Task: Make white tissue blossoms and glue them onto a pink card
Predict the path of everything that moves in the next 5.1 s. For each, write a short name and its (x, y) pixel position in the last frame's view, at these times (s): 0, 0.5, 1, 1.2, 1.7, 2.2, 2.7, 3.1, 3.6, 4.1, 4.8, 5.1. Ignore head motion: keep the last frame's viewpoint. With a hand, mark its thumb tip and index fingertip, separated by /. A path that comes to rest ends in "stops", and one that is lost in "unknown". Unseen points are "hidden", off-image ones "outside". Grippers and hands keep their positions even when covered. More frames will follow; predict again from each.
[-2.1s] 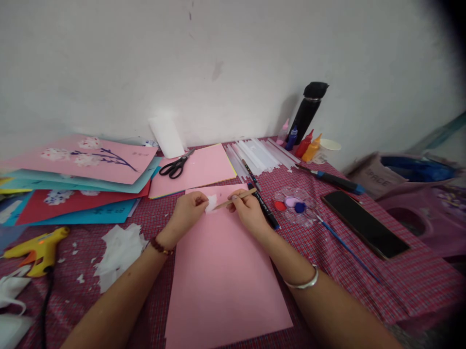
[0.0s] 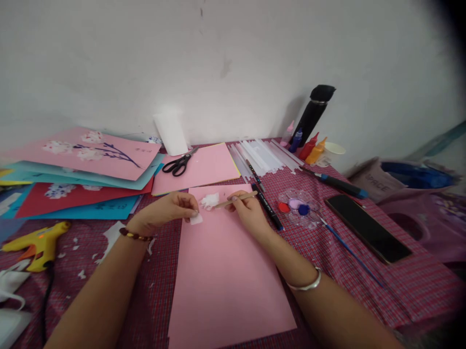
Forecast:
thin wooden stick: (237, 199) (242, 197) (236, 201) (235, 202) (242, 199) (234, 204) (228, 208) (231, 204) (232, 204) (235, 205) (229, 207) (232, 204)
small white tissue piece: (196, 218) (214, 206) (212, 202) hidden hidden hidden hidden hidden hidden hidden hidden hidden
small white tissue piece: hidden hidden hidden hidden hidden hidden hidden hidden hidden (113, 231) (204, 204) (206, 206)
left hand: (197, 213)/(195, 214) (210, 207)/(211, 207) (207, 197)/(208, 198) (202, 194)/(206, 195) (203, 197)/(205, 201) (154, 200)/(155, 201) (101, 274)/(108, 265) (99, 281)/(104, 274) (115, 281)/(122, 278) (116, 234)/(103, 249) (199, 206)/(200, 207) (197, 209)/(201, 211)
right hand: (233, 197)/(230, 201) (238, 194)/(234, 197) (233, 200)/(229, 203) (233, 202)/(227, 203) (240, 198)/(235, 201) (231, 203)/(226, 205) (227, 208)/(220, 210) (229, 206)/(223, 205) (229, 205)/(225, 204) (232, 204)/(227, 206) (228, 208)/(221, 210) (230, 205)/(224, 205)

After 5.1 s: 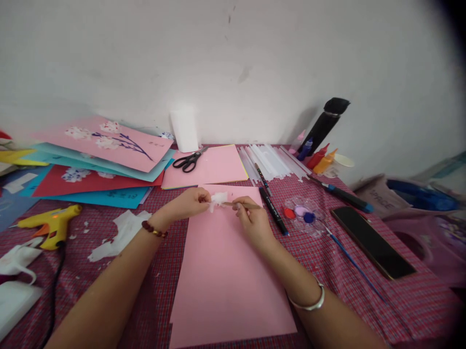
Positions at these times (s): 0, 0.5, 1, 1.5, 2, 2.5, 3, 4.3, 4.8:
thin wooden stick: (241, 205) (244, 203) (241, 206) (233, 212) (255, 200) (248, 204) (250, 205) (234, 211) (237, 209)
left hand: (207, 206)/(209, 208) (213, 208)/(215, 208) (213, 207)/(217, 206) (204, 199)/(214, 197) (204, 199)/(214, 199) (113, 244)/(121, 246) (118, 274)/(127, 272) (200, 202)/(200, 203) (202, 204)/(203, 203)
right hand: (239, 205)/(232, 204) (241, 202)/(235, 202) (238, 206)/(232, 208) (232, 214)/(223, 211) (252, 197)/(246, 199) (244, 202)/(240, 205) (243, 203)/(241, 205) (233, 212)/(226, 211) (236, 211)/(231, 210)

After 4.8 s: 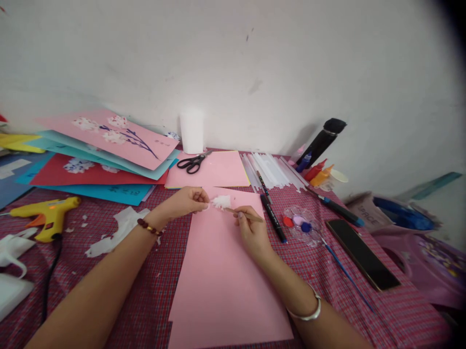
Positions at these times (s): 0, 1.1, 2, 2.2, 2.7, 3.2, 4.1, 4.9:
thin wooden stick: (241, 213) (243, 214) (245, 213) (245, 212) (246, 211) (244, 210) (240, 213) (234, 220)
small white tissue piece: (211, 205) (218, 206) (217, 207) (218, 206) (220, 203) (217, 200) (222, 205) (218, 203)
left hand: (207, 206)/(207, 205) (217, 208)/(212, 209) (210, 205)/(209, 206) (212, 204)/(220, 203) (212, 204)/(215, 206) (215, 201)/(217, 196) (216, 203)/(218, 206) (208, 202)/(216, 198)
right hand: (240, 215)/(235, 214) (241, 213)/(235, 213) (242, 212)/(236, 212) (242, 211)/(237, 211) (244, 211)/(238, 211) (242, 210)/(236, 209) (238, 214)/(231, 211) (234, 221)/(227, 219)

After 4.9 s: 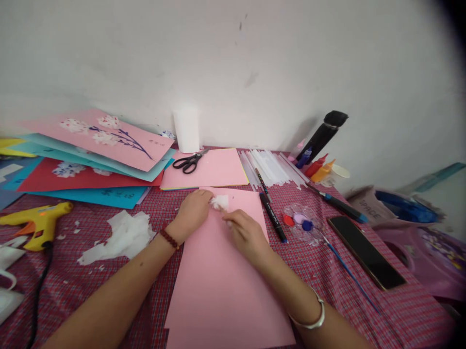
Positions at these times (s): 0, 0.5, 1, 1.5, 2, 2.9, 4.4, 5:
thin wooden stick: (232, 222) (243, 215) (246, 213) (246, 211) (245, 208) (235, 216) (232, 218) (222, 223)
small white tissue piece: hidden hidden hidden (137, 212) (215, 210) (218, 203) (215, 207) (212, 203)
left hand: (206, 202)/(214, 199) (146, 194)/(154, 190) (83, 272)/(88, 268) (142, 213)/(134, 215) (213, 207)/(219, 207) (216, 204)/(216, 201) (214, 205)/(217, 207) (209, 196)/(214, 195)
right hand: (232, 223)/(224, 221) (237, 213)/(232, 213) (241, 211)/(236, 210) (243, 208)/(237, 209) (243, 205)/(237, 208) (232, 217)/(227, 215) (229, 218)/(222, 216) (224, 233)/(215, 232)

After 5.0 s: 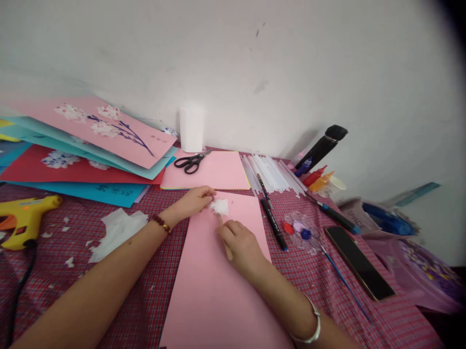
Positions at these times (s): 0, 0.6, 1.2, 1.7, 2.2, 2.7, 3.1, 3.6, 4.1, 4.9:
thin wooden stick: (224, 228) (253, 218) (249, 220) (240, 226) (240, 222) (244, 220) (237, 226) (229, 232) (255, 218) (250, 222)
small white tissue piece: hidden hidden hidden (167, 189) (210, 204) (215, 212) (214, 208) (214, 210) hidden hidden
left hand: (212, 199)/(217, 198) (178, 171)/(181, 172) (115, 245)/(107, 241) (172, 193)/(164, 193) (206, 205)/(207, 206) (213, 211)/(214, 209) (213, 210)/(215, 207) (209, 204)/(216, 206) (209, 197)/(212, 195) (120, 248)/(117, 244)
right hand: (226, 238)/(217, 237) (249, 214)/(242, 217) (245, 216)/(239, 220) (238, 223)/(233, 227) (237, 221)/(231, 220) (242, 218)/(236, 218) (234, 225)/(228, 224) (229, 233)/(219, 231) (252, 215)/(245, 218) (243, 219)/(238, 224)

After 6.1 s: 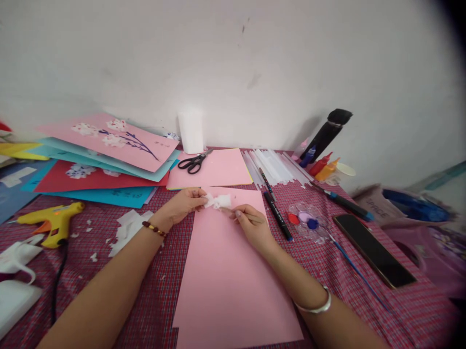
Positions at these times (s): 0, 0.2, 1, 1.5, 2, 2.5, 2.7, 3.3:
thin wooden stick: (241, 213) (244, 212) (239, 220) (235, 225) (251, 217) (251, 214) (249, 216) (247, 216)
small white tissue piece: (209, 201) (211, 204) (219, 205) (217, 204) hidden hidden hidden hidden
left hand: (207, 202)/(207, 201) (206, 207)/(209, 207) (214, 206)/(216, 204) (211, 201)/(214, 202) (211, 202)/(215, 202) (128, 190)/(126, 192) (112, 220)/(104, 226) (114, 217)/(102, 227)
right hand: (237, 212)/(233, 214) (240, 210)/(235, 212) (236, 217)/(231, 221) (232, 224)/(225, 224) (244, 214)/(238, 218) (248, 207)/(242, 214) (245, 210)/(240, 218) (243, 210)/(239, 218)

